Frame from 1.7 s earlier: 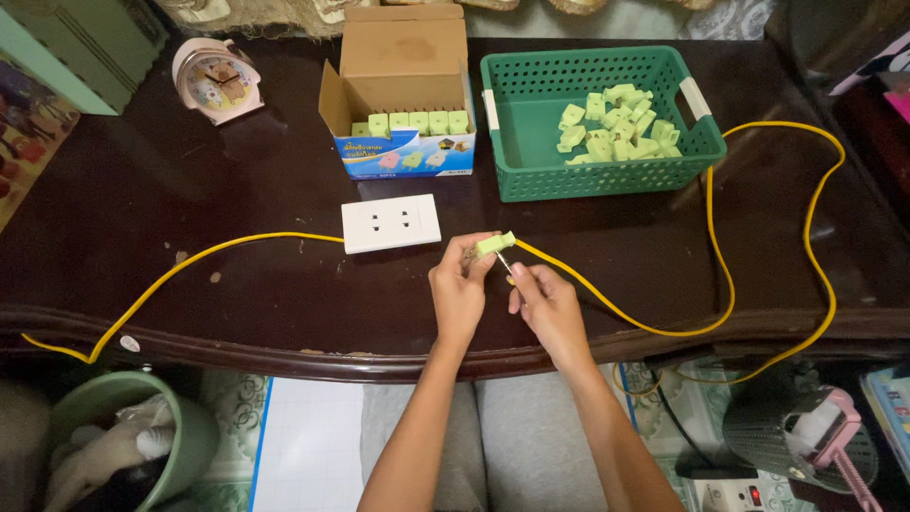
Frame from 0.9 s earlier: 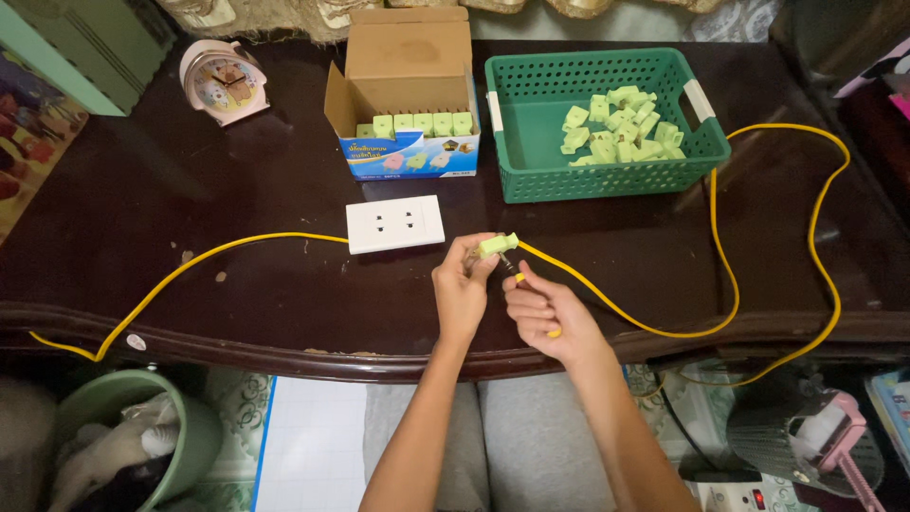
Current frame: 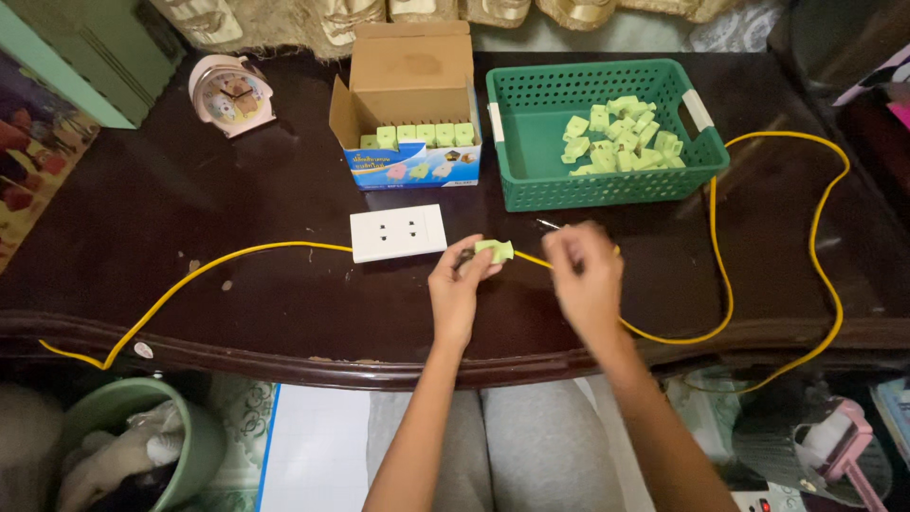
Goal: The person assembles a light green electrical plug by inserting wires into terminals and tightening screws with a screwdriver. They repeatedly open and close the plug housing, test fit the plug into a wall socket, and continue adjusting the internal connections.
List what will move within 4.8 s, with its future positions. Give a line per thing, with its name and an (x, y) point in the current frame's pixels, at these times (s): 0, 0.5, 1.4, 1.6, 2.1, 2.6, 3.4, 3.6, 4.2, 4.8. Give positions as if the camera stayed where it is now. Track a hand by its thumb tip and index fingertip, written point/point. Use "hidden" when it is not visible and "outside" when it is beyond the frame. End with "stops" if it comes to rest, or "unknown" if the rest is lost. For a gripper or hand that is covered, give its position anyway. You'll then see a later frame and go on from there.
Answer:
light green plug: (493, 252) (450, 227) (421, 219) stops
yellow cable: (697, 340) (656, 300) (628, 281) stops
left hand: (488, 252)/(479, 236) (440, 248)/(397, 216) (429, 255)/(364, 210) stops
right hand: (549, 237)/(551, 240) (459, 223)/(456, 211) (415, 235)/(425, 213) (415, 236)/(425, 212) (424, 237)/(430, 209) (450, 224)/(447, 211) stops

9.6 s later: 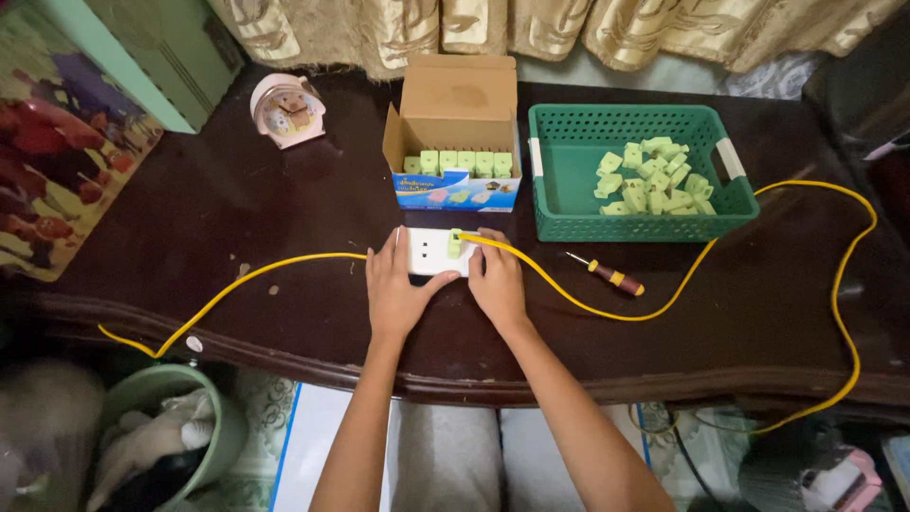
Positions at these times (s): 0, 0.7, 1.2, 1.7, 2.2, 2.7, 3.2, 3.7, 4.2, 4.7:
light green plug: (455, 243) (455, 243) (455, 243) (453, 244) (453, 241) (452, 240) (461, 238) (479, 251) (548, 290) (552, 288)
yellow cable: (648, 317) (648, 317) (648, 317) (648, 317) (646, 313) (646, 311) (650, 319) (676, 340) (740, 374) (760, 348)
left hand: (459, 276)/(402, 227) (457, 277)/(400, 227) (458, 276)/(401, 226) (456, 275)/(400, 227) (453, 276)/(401, 227) (454, 278)/(402, 228) (457, 278)/(401, 229) (465, 285)/(423, 233) (549, 306)/(545, 284) (549, 300)/(550, 280)
right hand: (478, 247)/(474, 238) (475, 250)/(470, 242) (475, 251)/(470, 242) (457, 257)/(459, 234) (439, 243)/(444, 229) (441, 239)/(445, 228) (450, 241)/(453, 231) (485, 244)/(481, 237) (565, 278)/(561, 298) (619, 291)/(633, 283)

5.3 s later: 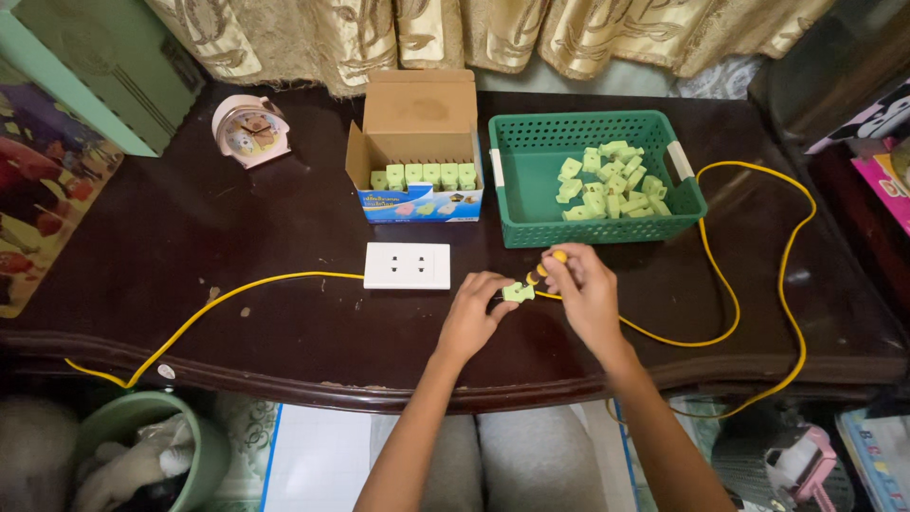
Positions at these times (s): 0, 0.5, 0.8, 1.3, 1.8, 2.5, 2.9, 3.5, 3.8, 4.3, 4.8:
right hand: (550, 261)/(554, 251) (542, 259)/(532, 247) (541, 259)/(537, 232) (534, 257)/(527, 247) (527, 268)/(539, 240) (528, 263)/(543, 251) (545, 251)/(529, 231) (552, 247)/(531, 234) (531, 264)/(540, 256) (529, 260)/(535, 249) (557, 248)/(559, 237)

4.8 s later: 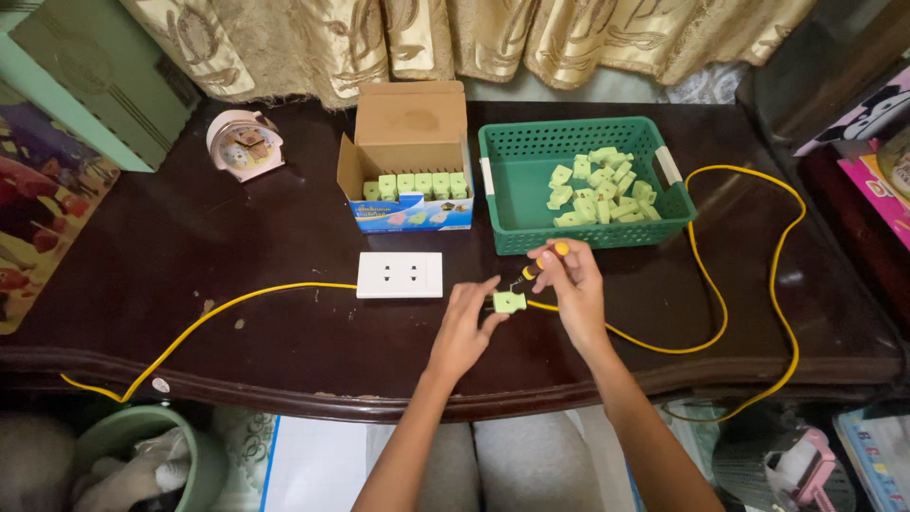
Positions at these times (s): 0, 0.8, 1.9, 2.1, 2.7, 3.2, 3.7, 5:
light green plug: (509, 302) (518, 305) (519, 306) (518, 305) (512, 315) (507, 315) (506, 324) (507, 325)
maroon and yellow screwdriver: (537, 266) (534, 268) (547, 269) (563, 271) (569, 289) stops
left hand: (505, 316)/(499, 279) (515, 318)/(512, 295) (518, 318)/(515, 293) (519, 318)/(513, 294) (507, 328)/(505, 306) (505, 328)/(501, 308) (512, 320)/(510, 291) (492, 312)/(492, 317)
right hand: (547, 254)/(548, 243) (544, 255)/(546, 252) (562, 258)/(562, 256) (580, 261)/(579, 258) (570, 298)/(571, 289) (527, 321)/(529, 319) stops

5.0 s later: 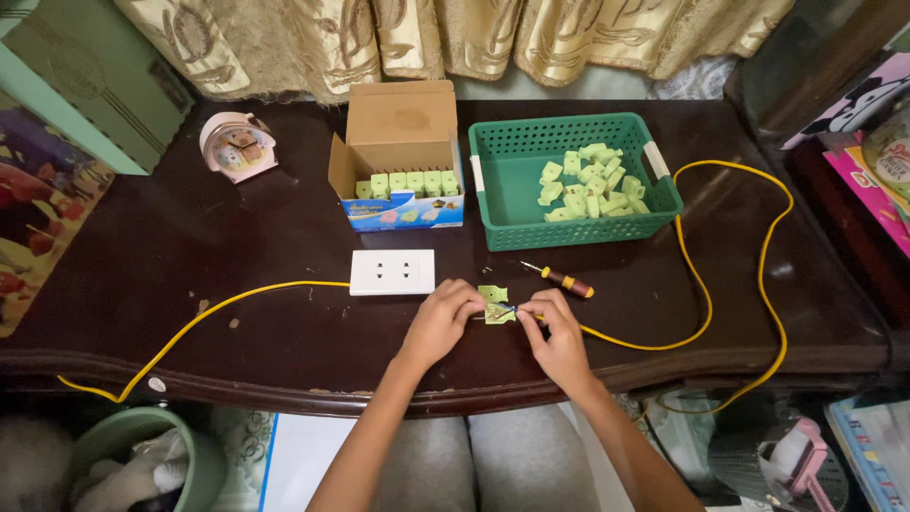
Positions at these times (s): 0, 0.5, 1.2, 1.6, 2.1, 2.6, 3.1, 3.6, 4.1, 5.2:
maroon and yellow screwdriver: (560, 279) (560, 279) (560, 279) (560, 279) (554, 285) (514, 309) stops
yellow cable: (682, 343) (681, 344) (680, 342) (710, 353) (728, 349) stops
small metal plug pin: (482, 303) (463, 300) hidden hidden hidden hidden hidden hidden hidden hidden
small metal plug pin: hidden (482, 309) (487, 306) (472, 297) (474, 291) (473, 286) (476, 289) (481, 297) stops
left hand: (485, 304)/(484, 309) (453, 307)/(453, 306) (487, 304)/(484, 306) (467, 300)/(469, 300) (471, 301)/(471, 289) (468, 298)/(468, 287) (472, 301)/(471, 291) (480, 307)/(478, 295) (481, 311)/(480, 300) (480, 316)/(481, 305)
right hand: (520, 312)/(521, 309) (518, 305)/(521, 303) (522, 302)/(522, 300) (570, 263)/(567, 265) (541, 290)/(548, 285) (504, 319)/(508, 296) (512, 309)/(511, 296) (508, 310)/(510, 299) (506, 318)/(515, 307) (506, 313)/(504, 299)

